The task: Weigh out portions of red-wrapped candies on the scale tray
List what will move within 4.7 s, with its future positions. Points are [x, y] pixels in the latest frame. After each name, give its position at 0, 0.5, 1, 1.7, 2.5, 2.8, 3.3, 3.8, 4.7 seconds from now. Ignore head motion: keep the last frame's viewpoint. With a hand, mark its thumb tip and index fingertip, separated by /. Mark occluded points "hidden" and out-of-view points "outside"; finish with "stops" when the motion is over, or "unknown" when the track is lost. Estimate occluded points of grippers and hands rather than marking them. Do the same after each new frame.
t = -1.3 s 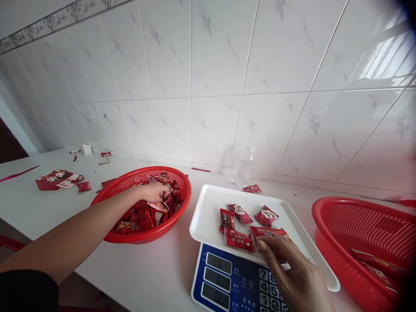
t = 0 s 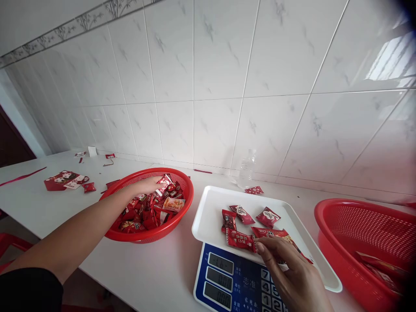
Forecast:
red candy with large white emblem: hidden hidden hidden [185, 208] [225, 241] [218, 232] [240, 239] [249, 250] [254, 229]
dark red candy packet: hidden hidden hidden [201, 187] [276, 236] [274, 231] hidden hidden [269, 216]
left hand: [170, 183]/[167, 185] [168, 201]/[167, 196] [166, 189]/[167, 191] [200, 186]/[197, 193] [231, 212]/[233, 210] [220, 220]/[222, 205] [244, 242]/[233, 209] [249, 248]/[242, 227] [250, 260]/[254, 249]
right hand: [257, 246]/[254, 246] [258, 245]/[254, 247] [258, 245]/[254, 245] [258, 244]/[254, 246] [277, 238]/[272, 247] [274, 233]/[271, 233] [262, 252]/[257, 245] [264, 253]/[268, 265] [276, 236]/[271, 231]

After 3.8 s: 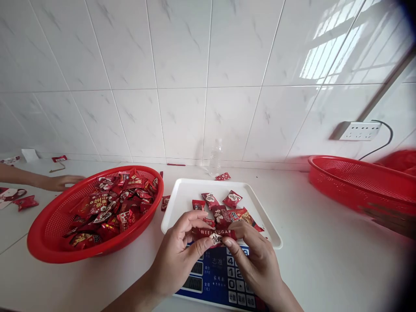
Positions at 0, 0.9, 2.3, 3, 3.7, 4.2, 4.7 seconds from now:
large red and gold candy packet: [240, 217] [240, 217] [240, 217] [240, 217] [240, 217] [234, 218] [242, 205]
red candy with large white emblem: [214, 236] [220, 214] stops
small red candy: [165, 203] [165, 203] hidden [120, 231] hidden hidden hidden
left hand: [212, 235]/[207, 216] [215, 245]/[220, 233] unknown
right hand: [225, 236]/[229, 246] [238, 216]/[235, 213] [236, 222]/[231, 214] unknown

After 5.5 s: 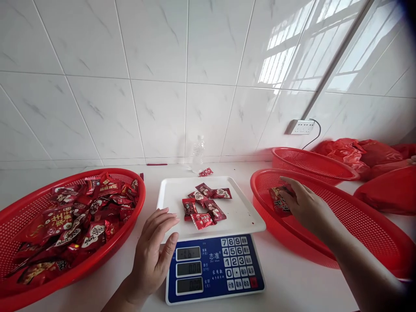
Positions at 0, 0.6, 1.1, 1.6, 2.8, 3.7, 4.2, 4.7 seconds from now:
red candy with large white emblem: [214, 210] [214, 210] [229, 204] [285, 199] hidden hidden hidden hidden
right hand: [281, 189]/[281, 180] [224, 214]/[217, 197] [229, 207]/[220, 204] [283, 199]/[273, 193] [244, 199]/[241, 182] [191, 205]/[194, 200] [241, 179]/[245, 187] [273, 186]/[273, 185]

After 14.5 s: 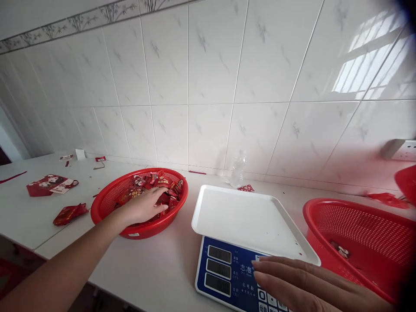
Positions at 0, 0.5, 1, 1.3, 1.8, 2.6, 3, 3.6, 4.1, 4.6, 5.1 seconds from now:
red candy with round white label: hidden hidden [199, 187] [239, 200] [239, 193] [246, 204] [243, 208] [242, 209] [243, 208] [238, 207] [233, 205]
red candy with gold label: hidden hidden [209, 194] [255, 198] [261, 192] [267, 207] [266, 210] [265, 211] [265, 210] [258, 204] [256, 206]
left hand: [167, 205]/[168, 190] [161, 207]/[157, 209] [203, 193]/[205, 192] [243, 197]/[247, 194] [235, 192]/[234, 175] [248, 196]/[254, 198] [245, 196]/[245, 202] [243, 195]/[242, 206] [244, 195]/[246, 203] [240, 195]/[240, 192] [235, 198]/[237, 193]

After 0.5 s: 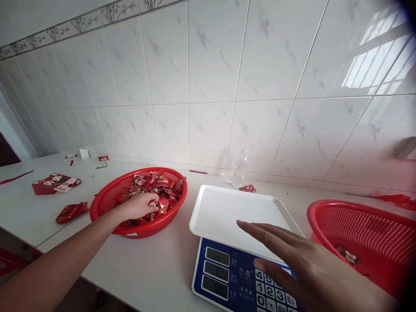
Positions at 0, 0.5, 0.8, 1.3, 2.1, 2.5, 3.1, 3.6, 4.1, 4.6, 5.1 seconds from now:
red candy with round white label: hidden [196, 188] [237, 201] [237, 194] [244, 206] [241, 209] [240, 211] [241, 210] [235, 208] [231, 206] [230, 214]
red candy with gold label: hidden [207, 194] [253, 199] [260, 193] [266, 209] [264, 212] [263, 213] [264, 212] [258, 205] [256, 207] [250, 216]
left hand: [160, 207]/[156, 208] [200, 193]/[202, 192] [241, 198]/[245, 194] [233, 192]/[232, 175] [245, 197]/[251, 199] [242, 197]/[243, 204] [241, 196]/[239, 208] [241, 196]/[243, 205] [238, 196]/[239, 193] [233, 199]/[236, 193] [225, 200]/[233, 191]
right hand: [256, 257]/[237, 222] [247, 223]/[240, 193] [257, 200]/[250, 185] [262, 192]/[256, 183] [256, 195]/[259, 207] [253, 199]/[257, 213] [251, 201]/[256, 214] [254, 200]/[257, 213] [254, 201]/[249, 206] [255, 203]/[247, 206] [260, 200]/[253, 190]

